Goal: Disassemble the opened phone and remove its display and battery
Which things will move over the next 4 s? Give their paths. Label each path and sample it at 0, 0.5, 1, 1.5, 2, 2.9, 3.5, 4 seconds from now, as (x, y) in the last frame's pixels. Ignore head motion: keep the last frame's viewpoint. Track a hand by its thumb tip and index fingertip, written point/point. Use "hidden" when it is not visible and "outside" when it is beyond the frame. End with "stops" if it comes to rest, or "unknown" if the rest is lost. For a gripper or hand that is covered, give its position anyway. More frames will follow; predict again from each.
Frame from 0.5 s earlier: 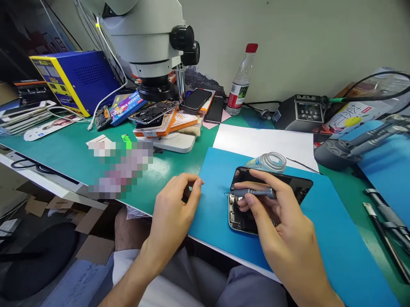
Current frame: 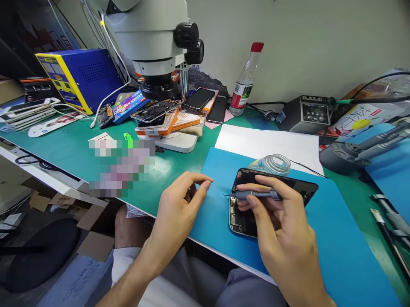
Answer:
gray precision screwdriver: (256, 195) (300, 200) (295, 201) (290, 200) (288, 201) (362, 205) (310, 197) (303, 195)
left hand: (208, 183)/(213, 183) (247, 210)/(251, 196) (253, 211)/(262, 202) (253, 212)/(262, 204) (251, 213)/(259, 207) (265, 226)/(269, 211) (261, 220)/(264, 206) (259, 217)/(263, 204)
right hand: (252, 197)/(258, 177) (295, 197)/(313, 169) (291, 197)/(304, 172) (286, 195)/(297, 170) (284, 196)/(296, 171) (302, 202)/(374, 174) (284, 195)/(319, 165) (279, 194)/(306, 166)

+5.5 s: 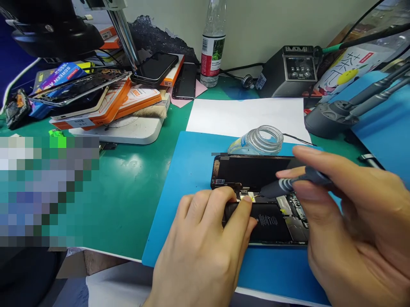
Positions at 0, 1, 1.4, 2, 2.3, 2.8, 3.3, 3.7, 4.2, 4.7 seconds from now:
smartphone with black display: (260, 200) (268, 207) (268, 207) (268, 207) (268, 207) (268, 207) (268, 207) (268, 207) (261, 200) (255, 199)
gray precision screwdriver: (290, 184) hidden (230, 194) (325, 195) (318, 196) (313, 196) (310, 195) (306, 197) (305, 184) (280, 181)
left hand: (245, 216)/(252, 195) (191, 239)/(203, 260) (147, 195)/(153, 231) (273, 232)/(265, 196) (246, 216)/(265, 208) (248, 228)/(268, 215) (250, 234)/(270, 220) (255, 235)/(274, 213) (248, 225)/(253, 220) (246, 220)/(250, 213)

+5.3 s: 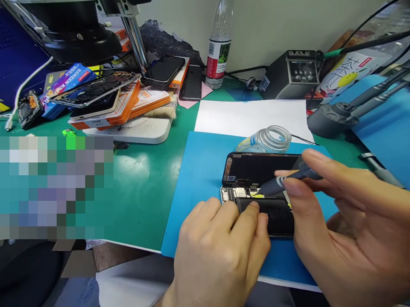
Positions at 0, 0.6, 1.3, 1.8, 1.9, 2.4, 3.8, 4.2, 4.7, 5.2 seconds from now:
smartphone with black display: (264, 195) (264, 195) (263, 195) (270, 194) (276, 195) (288, 206) (297, 227) (373, 259) outside hidden
gray precision screwdriver: (286, 181) (284, 180) (282, 180) (281, 175) (311, 181) (351, 186) (370, 199) stops
left hand: (260, 214)/(260, 206) (259, 215)/(259, 210) (259, 214)/(259, 211) (259, 215)/(258, 215) (259, 215)/(259, 223) (246, 164)/(224, 158) (264, 257)/(280, 171) unknown
right hand: (278, 184)/(304, 148) (282, 193)/(314, 147) (283, 180)/(307, 149) (273, 187)/(315, 145) (320, 181)/outside (367, 191)/(347, 168) (303, 244)/(299, 184) (332, 251)/(328, 186) (317, 245)/(320, 187) unknown

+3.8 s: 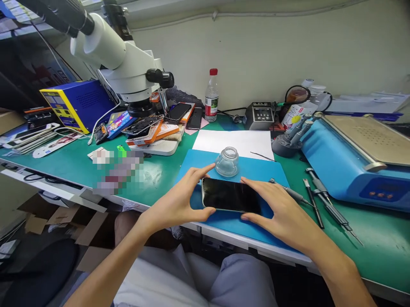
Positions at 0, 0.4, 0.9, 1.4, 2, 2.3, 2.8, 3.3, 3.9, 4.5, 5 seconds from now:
smartphone with black display: (231, 196) (244, 198) (259, 206) (233, 205) (223, 195) (193, 172) (189, 179) (186, 184) (213, 176) (212, 185) (209, 193)
small clear glass jar: (227, 162) (227, 162) (227, 162) (227, 162) (227, 162) (227, 162) (231, 159) (236, 155) stops
left hand: (212, 208)/(216, 165) (257, 230)/(241, 161) (280, 243)/(258, 164) (215, 197)/(220, 174) (214, 176)/(227, 173) (183, 160)/(187, 152) unknown
right hand: (242, 213)/(242, 179) (250, 211)/(249, 177) (251, 215)/(251, 180) unknown

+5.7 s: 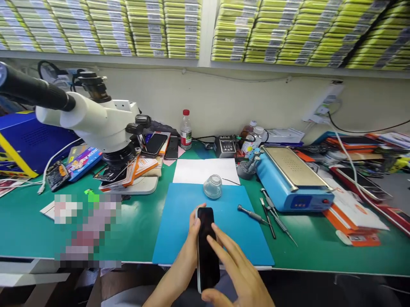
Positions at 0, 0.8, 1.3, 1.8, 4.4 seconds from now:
smartphone with black display: (208, 249) (216, 246) (216, 251) (225, 258) (217, 265)
left hand: (196, 216)/(202, 206) (210, 230)/(207, 208) (209, 229)/(207, 204) (218, 253)/(205, 220) (202, 230)/(206, 228)
right hand: (203, 295)/(208, 238) (226, 277)/(225, 243) (220, 281)/(220, 243) (241, 252)/(227, 232) (246, 263)/(229, 262)

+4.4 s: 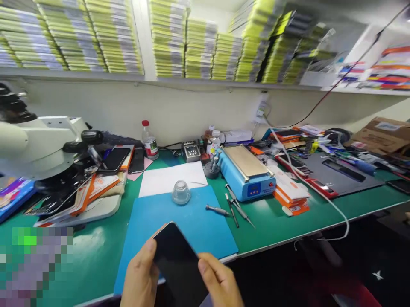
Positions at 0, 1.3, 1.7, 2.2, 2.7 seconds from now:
smartphone with black display: (178, 266) (178, 244) (173, 234) (171, 218) (167, 220)
left hand: (160, 236)/(170, 233) (168, 240)/(166, 239) (159, 230)/(157, 230) (156, 217)/(156, 216) (152, 218)/(152, 219)
right hand: (203, 254)/(193, 260) (187, 247)/(182, 244) (180, 237)/(180, 224) (183, 214)/(181, 212) (178, 215)/(177, 213)

